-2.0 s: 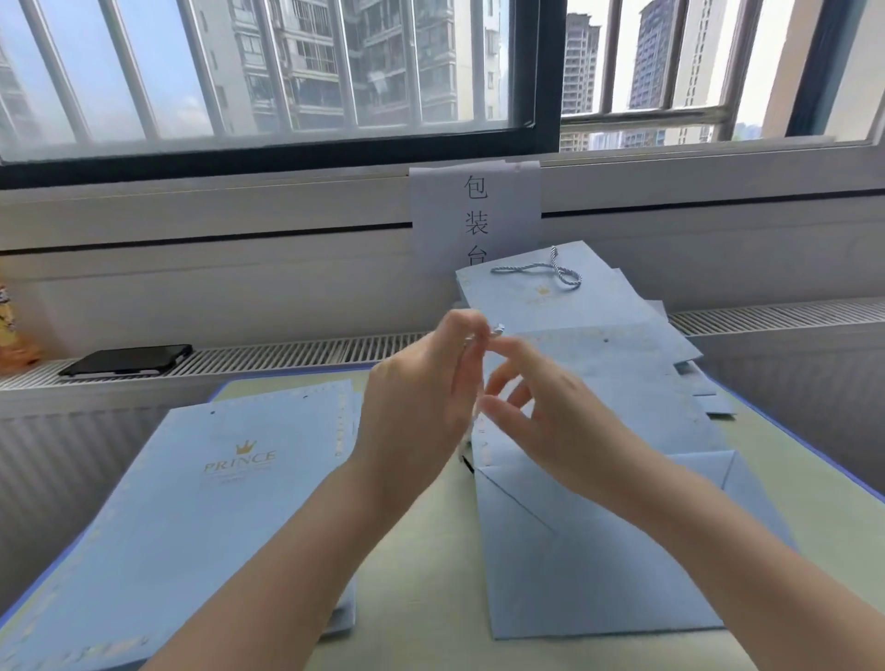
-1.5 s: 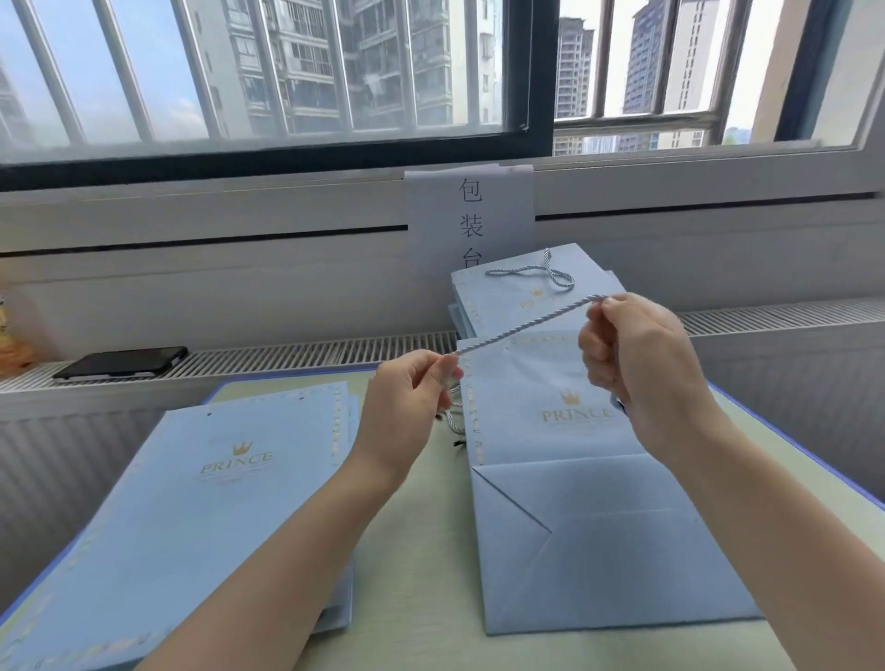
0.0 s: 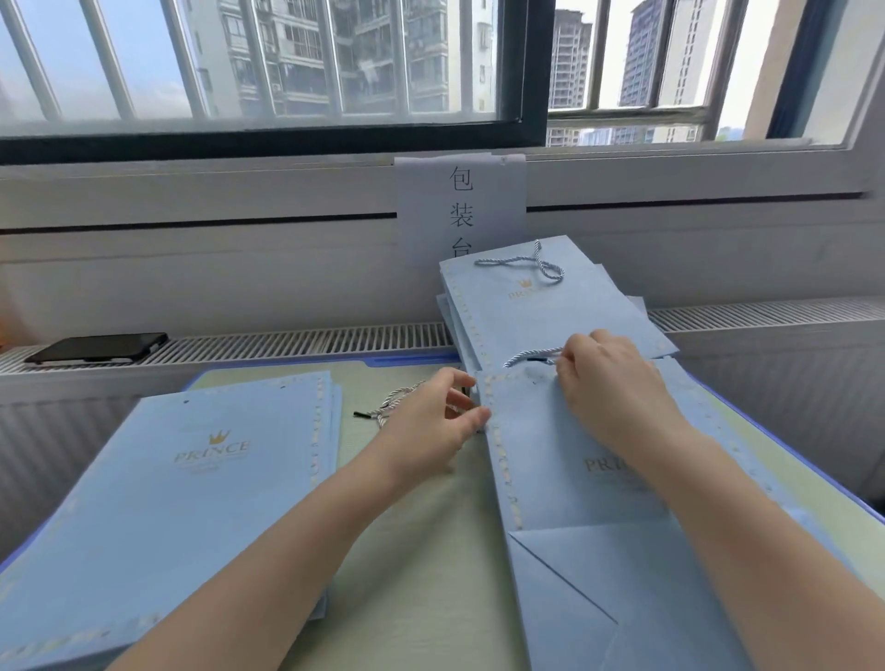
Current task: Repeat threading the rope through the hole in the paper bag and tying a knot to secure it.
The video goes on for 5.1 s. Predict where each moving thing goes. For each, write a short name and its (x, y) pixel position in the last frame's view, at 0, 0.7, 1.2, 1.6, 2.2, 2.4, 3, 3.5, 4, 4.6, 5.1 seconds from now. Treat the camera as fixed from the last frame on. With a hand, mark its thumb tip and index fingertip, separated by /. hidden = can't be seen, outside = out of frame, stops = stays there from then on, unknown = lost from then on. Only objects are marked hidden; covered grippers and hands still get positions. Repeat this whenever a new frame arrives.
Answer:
light blue paper gift bag: (643, 519) (617, 536) (608, 537) (605, 539) (599, 545) (598, 546) (602, 543) (598, 546) (606, 540) (599, 553) (592, 555)
twisted silver-blue rope with black tips: (553, 356) (579, 419) (572, 421) (572, 423) (562, 426) (566, 426) (558, 421) (503, 386) (531, 379) (575, 441) (552, 355)
left hand: (489, 403)/(481, 383) (467, 368)/(475, 371) (449, 371)/(471, 378) (461, 381)/(473, 379) (462, 371)/(476, 384) (440, 368)/(467, 365) (447, 379)/(476, 370) (447, 368)/(476, 368) (455, 398)/(478, 378) (441, 404)/(462, 408) (426, 409)/(442, 414)
right hand: (569, 354)/(573, 368) (533, 356)/(498, 368) (505, 374)/(493, 375) (506, 370)/(492, 375) (484, 388)/(467, 394) (493, 380)/(477, 386) (483, 380)/(475, 388) (463, 389)/(449, 385) (472, 378)/(465, 345) (465, 387)/(474, 377) (568, 304)/(574, 326)

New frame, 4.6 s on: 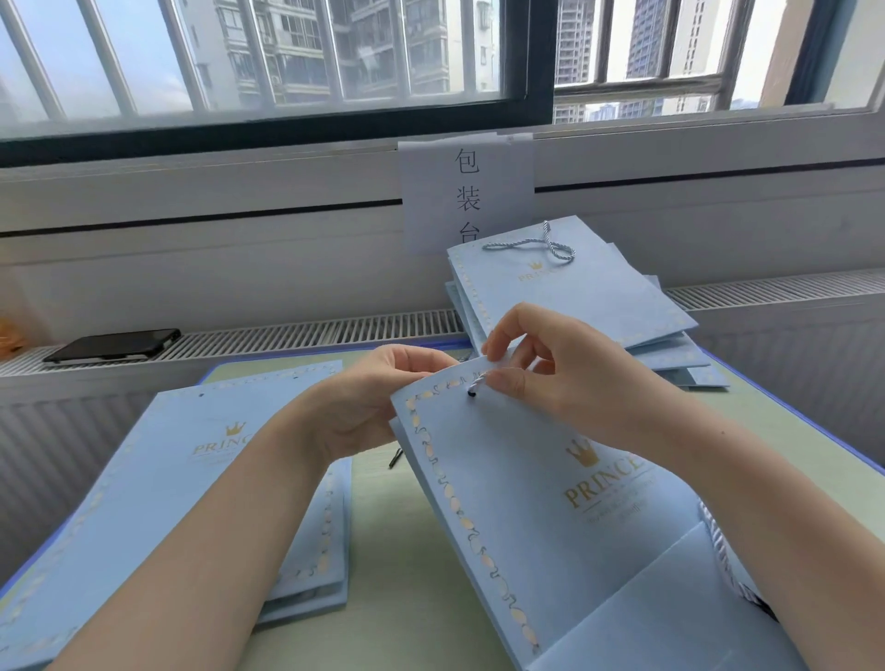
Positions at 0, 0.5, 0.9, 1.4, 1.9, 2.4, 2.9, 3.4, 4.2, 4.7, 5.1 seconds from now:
light blue paper gift bag: (625, 533) (615, 536) (617, 546) (611, 555) (608, 558) (606, 563) (605, 564) (609, 568) (609, 569) (605, 567) (613, 557)
twisted silver-blue rope with black tips: (595, 422) (567, 336) (566, 401) (568, 476) (569, 496) (561, 494) (551, 481) (547, 472) (535, 478) (517, 406) (532, 404)
left hand: (455, 388)/(477, 392) (440, 395)/(456, 399) (466, 376)/(476, 392) (513, 396)/(505, 380) (502, 406)/(500, 389) (461, 436)/(502, 399) (478, 416)/(511, 390) (485, 416)/(503, 404) (481, 431)/(497, 426) (475, 391)/(474, 438) (463, 410)/(464, 414)
right hand: (480, 371)/(488, 360) (583, 282)/(589, 306) (586, 318)/(559, 331) (556, 356)/(524, 352) (528, 377)/(507, 386) (503, 377)/(508, 373) (501, 362)/(515, 369) (496, 354)/(506, 368) (528, 377)/(496, 395) (520, 349)/(498, 373) (570, 303)/(541, 294)

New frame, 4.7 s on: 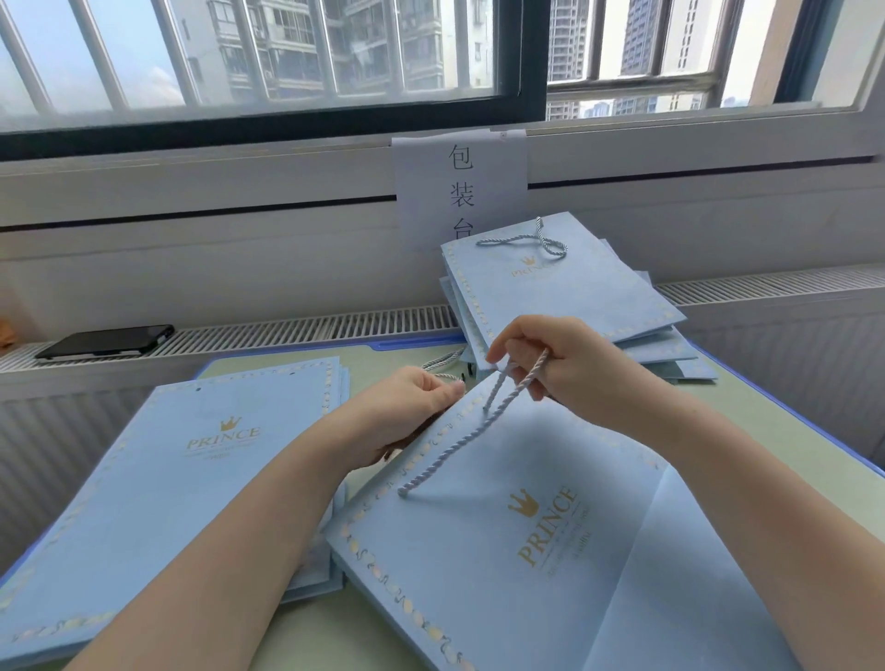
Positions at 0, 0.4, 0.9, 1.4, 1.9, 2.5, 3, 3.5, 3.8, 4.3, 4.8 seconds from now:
light blue paper gift bag: (595, 553) (601, 541) (584, 525) (594, 500) (577, 293) (497, 126) (514, 251) (528, 263) (581, 265) (558, 284) (558, 284)
twisted silver-blue rope with black tips: (509, 398) (524, 396) (545, 405) (550, 380) (638, 233) hidden hidden hidden hidden hidden hidden
twisted silver-blue rope with black tips: hidden hidden hidden hidden hidden hidden hidden hidden (486, 414) (484, 393) (477, 304)
left hand: (468, 384)/(467, 430) (457, 402)/(457, 407) (452, 352)/(457, 354) (426, 362)/(414, 392) (453, 343)/(462, 358) (522, 321)/(519, 286) (383, 310)/(394, 288) (443, 328)/(448, 315) (472, 385)/(488, 373) (478, 371)/(471, 384) (448, 310)/(450, 315)
right hand: (512, 342)/(491, 366) (560, 297)/(532, 288) (535, 378)/(542, 383) (557, 336)/(551, 367) (679, 242)/(619, 231) (543, 278)/(504, 286) (666, 205)/(572, 234) (528, 320)/(525, 332) (576, 313)/(560, 335) (535, 326)/(532, 364) (515, 305)/(512, 335)

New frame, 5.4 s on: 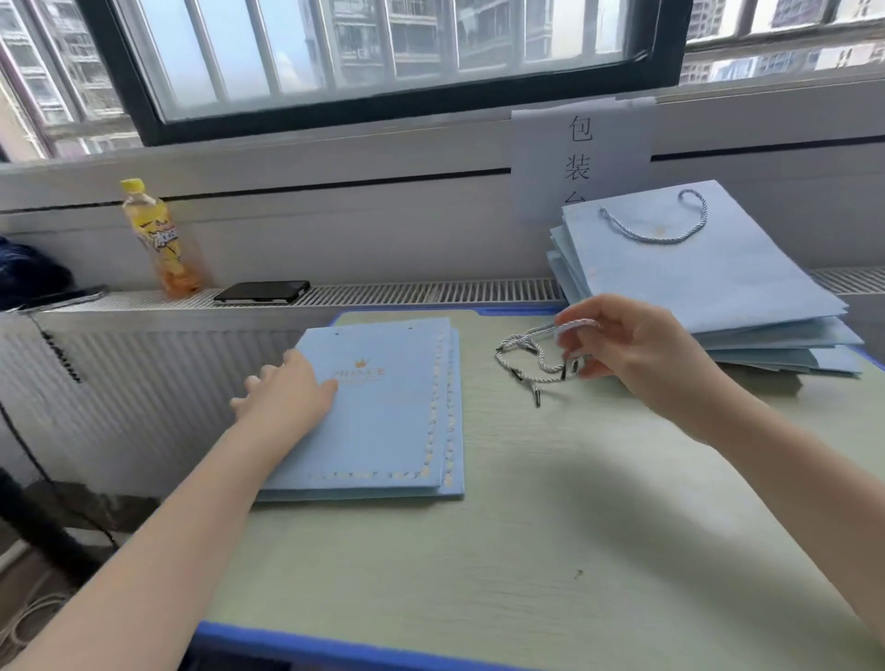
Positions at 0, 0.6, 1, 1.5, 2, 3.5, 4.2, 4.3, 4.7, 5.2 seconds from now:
light blue paper gift bag: (357, 401) (420, 405) (548, 374) (678, 457) (687, 493) (670, 485) (668, 467) (669, 467) (668, 476) (642, 486)
twisted silver-blue rope with black tips: (578, 327) (553, 368) (687, 267) (740, 242) (595, 342) (562, 387) (574, 390) (573, 386) (578, 405) (558, 425)
left hand: (331, 379)/(290, 367) (340, 341)/(327, 362) (428, 285)/(432, 300) (512, 351)/(506, 319) (534, 356)/(537, 341) (537, 353)/(550, 341) (505, 333)/(546, 316) (495, 315)/(536, 307) (510, 354)/(523, 357) (497, 384)/(524, 381)
right hand: (577, 329)/(555, 331) (540, 365)/(513, 388) (674, 262)/(636, 269) (744, 228)/(690, 271) (574, 341)/(567, 332) (562, 357)/(567, 355) (559, 351)/(547, 348) (555, 344)/(550, 322) (538, 359)/(548, 333) (513, 376)/(521, 343)

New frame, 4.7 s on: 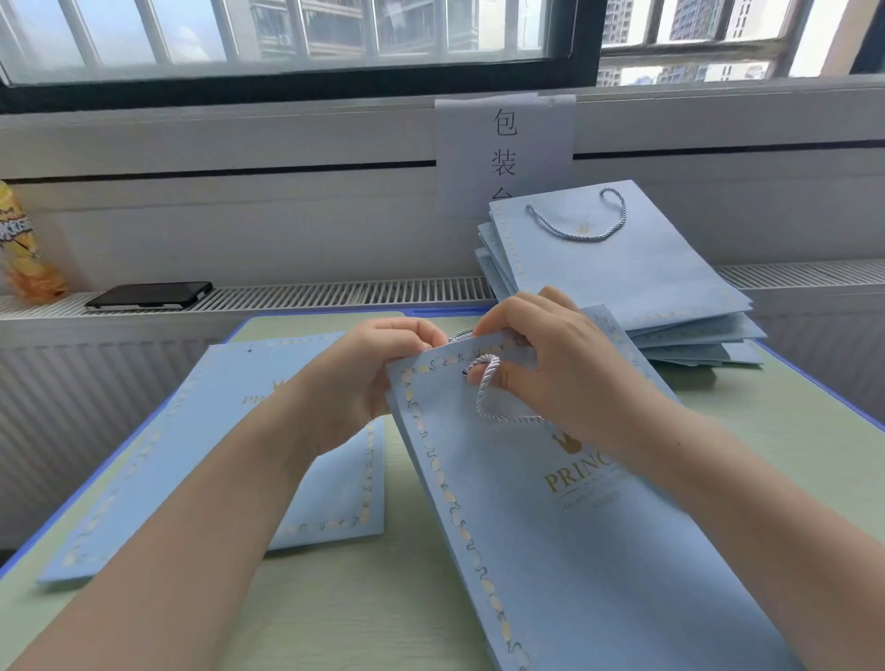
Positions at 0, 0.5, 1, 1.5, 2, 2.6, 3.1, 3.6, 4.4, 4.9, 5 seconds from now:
light blue paper gift bag: (611, 515) (596, 526) (600, 529) (600, 516) (614, 528) (605, 529) (602, 542) (607, 545) (596, 548) stops
twisted silver-blue rope with black tips: (509, 418) (489, 443) (476, 468) (571, 389) (595, 311) (536, 372) (545, 397) (552, 452) (532, 474) (533, 488) (535, 486)
left hand: (433, 364)/(447, 367) (420, 399)/(450, 394) (438, 406)/(449, 403) (407, 379)/(442, 390) (466, 387)/(463, 395) (534, 360)/(521, 351) (558, 397)/(519, 364) (486, 378)/(526, 391) (481, 388)/(500, 382) (487, 382)/(510, 372) (494, 382)/(514, 370)
right hand: (466, 367)/(476, 337) (436, 391)/(446, 350) (434, 414)/(422, 411) (534, 358)/(529, 357) (668, 263)/(642, 254) (564, 336)/(546, 336) (530, 357)/(536, 358) (544, 343)/(527, 346) (536, 345)/(517, 347) (519, 360)/(487, 364) (519, 360)/(493, 365)

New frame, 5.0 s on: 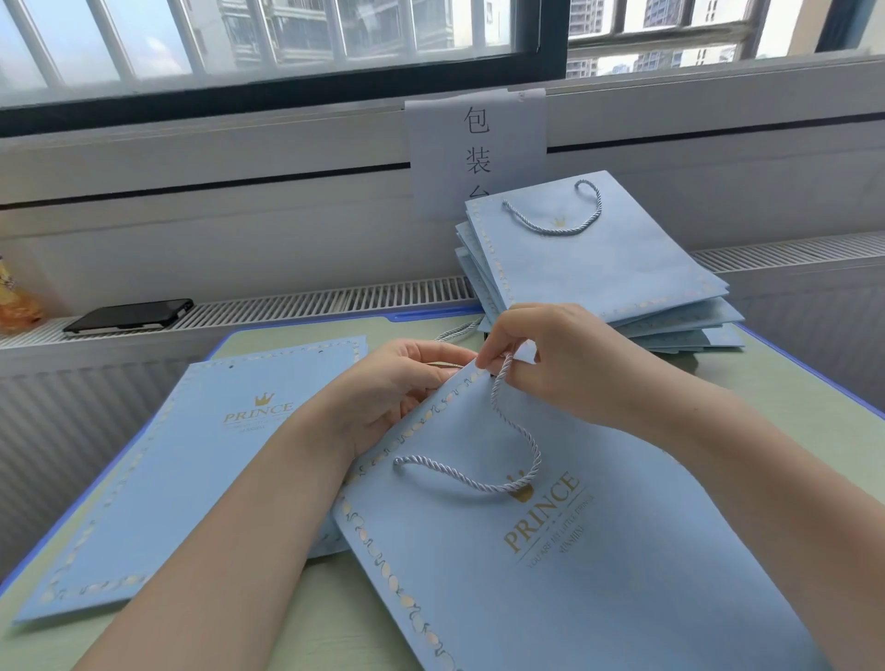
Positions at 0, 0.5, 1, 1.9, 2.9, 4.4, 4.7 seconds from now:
light blue paper gift bag: (584, 546) (585, 543) (582, 539) (585, 546) (573, 524) (340, 406) (545, 408)
twisted silver-blue rope with black tips: (520, 486) (516, 482) (515, 490) (508, 528) (458, 380) hidden hidden
left hand: (473, 384)/(494, 371) (468, 373)/(490, 360) (462, 388)/(479, 366) (474, 385)/(481, 379) (465, 354)/(458, 354) unknown
right hand: (497, 360)/(472, 367) (507, 351)/(484, 359) (505, 351)/(488, 361) (494, 373)/(478, 343) (511, 344)/(515, 344) (488, 296)/(477, 302) (599, 259)/(582, 265)

